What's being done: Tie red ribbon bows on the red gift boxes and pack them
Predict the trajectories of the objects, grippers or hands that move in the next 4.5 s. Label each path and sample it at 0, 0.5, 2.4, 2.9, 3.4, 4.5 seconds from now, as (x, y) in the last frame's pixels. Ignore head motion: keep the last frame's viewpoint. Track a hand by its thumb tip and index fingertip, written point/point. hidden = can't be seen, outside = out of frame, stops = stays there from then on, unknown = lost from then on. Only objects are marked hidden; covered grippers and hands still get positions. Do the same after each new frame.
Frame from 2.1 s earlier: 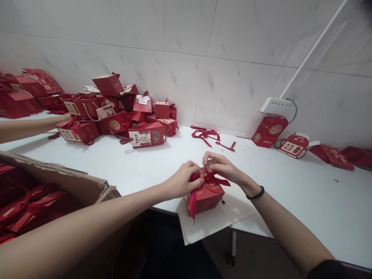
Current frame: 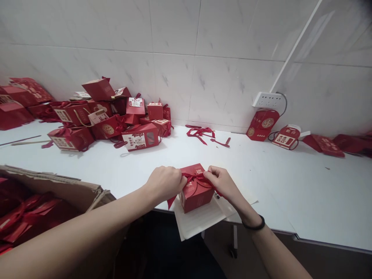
red gift box with long ribbon bow: (195, 188) (196, 188) outside (7, 222) outside outside
clear pen with black grip: hidden hidden hidden hidden (214, 172) (211, 192)
left hand: (181, 176)/(174, 184) (189, 179)/(183, 185) unknown

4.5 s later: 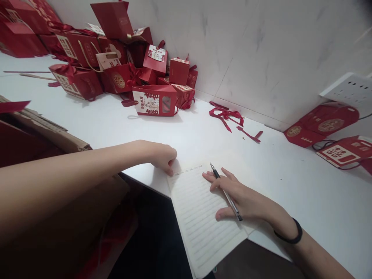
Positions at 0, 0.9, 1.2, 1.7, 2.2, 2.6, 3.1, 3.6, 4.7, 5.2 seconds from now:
red gift box with white cartoon label and window: (155, 102) (155, 102) (155, 102) (155, 102) (155, 102) (155, 102) (155, 102) (152, 101) (195, 170) (198, 170)
clear pen with black grip: (226, 192) (203, 169) (199, 171) (200, 170) (200, 170) (238, 151) (220, 159) (213, 159) hidden hidden
left hand: (171, 175)/(167, 169) (173, 175)/(168, 173) (171, 174)/(167, 173) (173, 174)/(168, 174) (172, 175)/(167, 173) (168, 171)/(168, 169) (159, 146)/(154, 140) (136, 103)/(134, 100) (191, 138)/(195, 115) (196, 127)/(198, 128)
right hand: (216, 216)/(204, 183) (177, 167)/(190, 176) (175, 172)/(187, 180) (177, 172)/(189, 179) (178, 172)/(189, 179) (216, 139)/(215, 151) (207, 155)/(210, 147) (211, 152)/(208, 146) (214, 154)/(212, 148) (208, 143)/(212, 132)

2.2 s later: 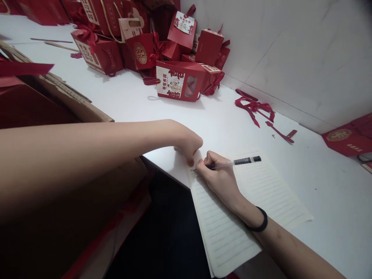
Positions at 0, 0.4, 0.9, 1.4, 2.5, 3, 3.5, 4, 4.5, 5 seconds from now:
red gift box with white cartoon label and window: (180, 82) (180, 82) (180, 82) (175, 80) (231, 164) (239, 164) (235, 167) stops
clear pen with black grip: (227, 164) (284, 149) (247, 155) (236, 153) hidden hidden hidden hidden hidden hidden
left hand: (192, 164)/(187, 162) (189, 159)/(186, 157) (181, 131)/(175, 124) (158, 80)/(156, 76) (239, 124)/(251, 93) (249, 109)/(249, 111) (242, 126)/(280, 112) (240, 130)/(271, 112) (247, 129)/(267, 111) (243, 128)/(276, 113)
right hand: (200, 162)/(212, 171) (255, 130)/(249, 145) (233, 148)/(236, 140) (235, 145)/(231, 138) (257, 148)/(255, 140) (266, 133)/(272, 119) (240, 137)/(250, 130) (245, 139)/(245, 132) (249, 138)/(249, 134) (256, 136)/(249, 140)

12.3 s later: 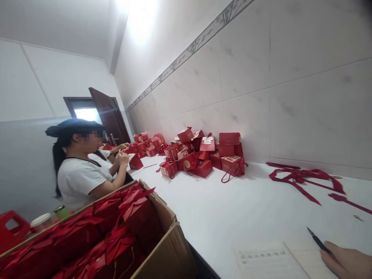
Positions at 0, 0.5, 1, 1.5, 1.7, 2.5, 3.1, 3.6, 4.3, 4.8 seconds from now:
clear pen with black grip: hidden (329, 233) (313, 228) (316, 268) (329, 275) (340, 276) (333, 266) (315, 245) (299, 248) (299, 248)

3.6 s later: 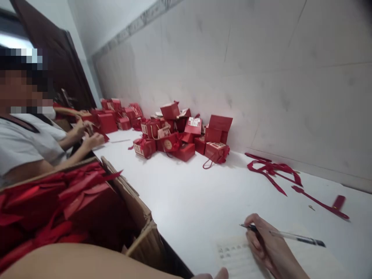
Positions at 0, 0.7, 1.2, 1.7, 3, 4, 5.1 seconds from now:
red gift box with gold round emblem: (169, 143) (169, 143) (169, 144) (171, 142) (169, 148) (217, 175) (226, 196)
clear pen with black grip: (282, 234) (260, 230) stops
right hand: (249, 213)/(245, 225) (270, 222)/(254, 205) (265, 215)/(256, 204) (265, 213)/(258, 207) (264, 213)/(258, 212) (274, 198)/(264, 201) (249, 187)/(245, 183)

